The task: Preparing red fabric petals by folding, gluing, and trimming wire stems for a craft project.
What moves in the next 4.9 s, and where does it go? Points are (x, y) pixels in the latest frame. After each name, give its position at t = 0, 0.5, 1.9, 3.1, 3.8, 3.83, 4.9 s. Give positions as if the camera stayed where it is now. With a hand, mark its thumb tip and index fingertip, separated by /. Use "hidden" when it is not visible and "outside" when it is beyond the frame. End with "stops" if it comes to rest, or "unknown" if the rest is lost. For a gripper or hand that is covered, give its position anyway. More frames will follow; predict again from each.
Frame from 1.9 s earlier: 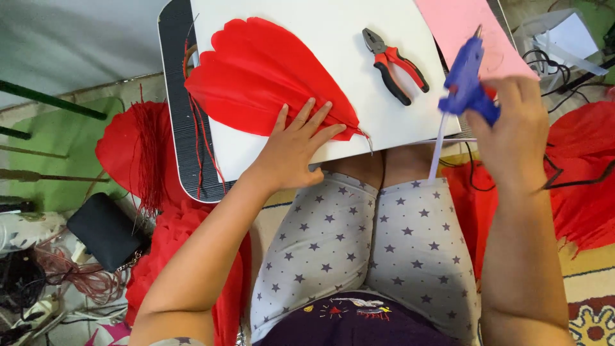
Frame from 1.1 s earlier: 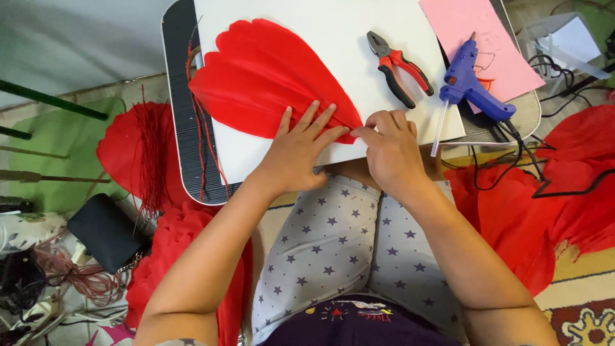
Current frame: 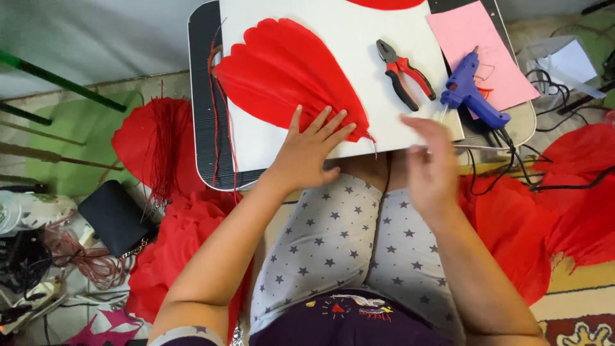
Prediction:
blue hot glue gun: (465, 89) (465, 89) (465, 89) (465, 89) (465, 89) (465, 89) (490, 77)
red fabric petal: (286, 79) (286, 74) outside (187, 235) stops
red wire stem: hidden hidden hidden hidden (76, 110) (86, 101) (293, 92)
left hand: (336, 171)/(353, 123) (343, 144)/(342, 107) (128, 230)/(116, 221) (214, 175)/(209, 179) (172, 189)/(170, 186) (185, 192)/(183, 189) (314, 180)/(299, 156)
right hand: (407, 145)/(398, 124) (345, 156)/(350, 119) (384, 202)/(385, 199) (377, 199)/(382, 222) (357, 240)/(347, 224) (356, 250)/(345, 238) (496, 109)/(509, 93)

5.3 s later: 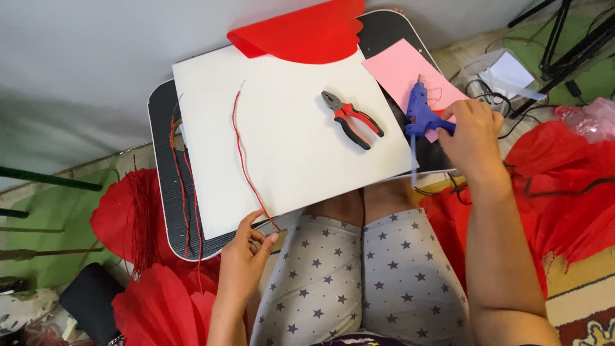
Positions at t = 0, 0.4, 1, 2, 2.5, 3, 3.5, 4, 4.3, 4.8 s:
red and black pliers: (345, 112) (341, 106) (384, 40) (383, 58) stops
left hand: (277, 237)/(260, 210) (284, 246)/(267, 213) (289, 265)/(279, 231) (264, 193)/(258, 163) (357, 196)/(336, 147) (348, 276)/(341, 224) (316, 293)/(319, 261) (332, 255)/(326, 241) (308, 189)/(303, 197) (372, 128)/(372, 129)
right hand: (440, 131)/(443, 118) (344, 120)/(350, 101) (383, 43)/(402, 7) (287, 156)/(284, 109) (359, 258)/(347, 243) (351, 189)/(346, 172) (294, 217)/(289, 181) (372, 237)/(318, 244) (371, 268)/(325, 234) (364, 274)/(348, 261)

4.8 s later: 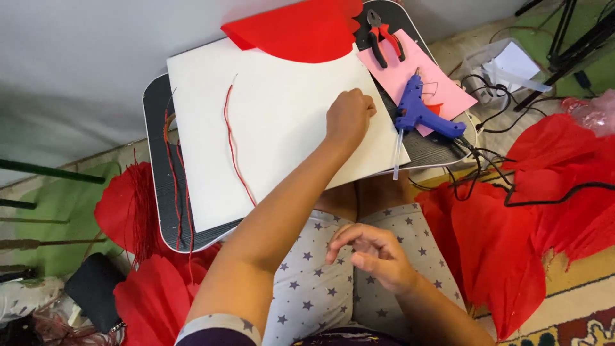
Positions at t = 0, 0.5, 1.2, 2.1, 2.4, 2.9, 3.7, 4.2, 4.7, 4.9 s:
left hand: (369, 113)/(369, 114) (372, 135)/(368, 89) (380, 93)/(373, 88) (352, 315)/(357, 314) (262, 302)/(273, 312) (282, 290)/(281, 270) (281, 253)/(279, 258) (296, 270)/(289, 265) (286, 254)/(279, 255) (267, 252)/(258, 246)
right hand: (352, 260)/(337, 247) (374, 225)/(366, 216) (379, 223)/(371, 218) (356, 199)/(369, 174) outside (413, 218)/(350, 216) (365, 274)/(295, 260) (379, 257)/(304, 260) (378, 268)/(297, 258) (387, 264)/(302, 256)

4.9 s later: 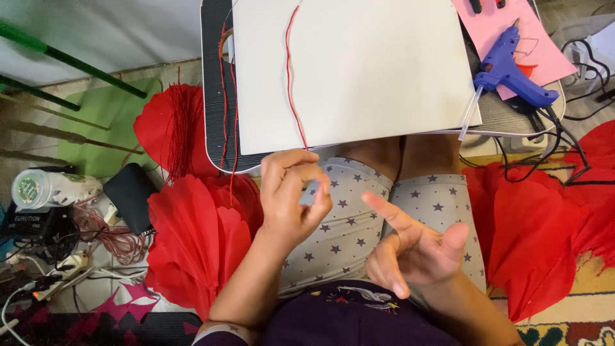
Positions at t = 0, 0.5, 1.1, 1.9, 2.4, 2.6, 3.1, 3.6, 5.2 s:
red wire stem: (289, 84) (289, 84) (289, 84) (289, 84) (289, 84) (289, 84) (292, 78) (268, 150) (285, 116)
left hand: (329, 186)/(325, 177) (353, 199)/(352, 196) (335, 185)/(335, 178) (304, 286)/(303, 279) (350, 215)/(359, 195) (330, 226)/(348, 231) (277, 179)/(278, 154) (318, 148)/(326, 145) (293, 148)/(299, 134)
right hand: (468, 223)/(366, 199) (456, 228)/(363, 198) (459, 229)/(356, 204) (416, 210)/(385, 177) (332, 280)/(324, 236) (334, 208)/(337, 180) (323, 141)/(327, 137) (400, 147)/(399, 128) (535, 234)/(532, 229)

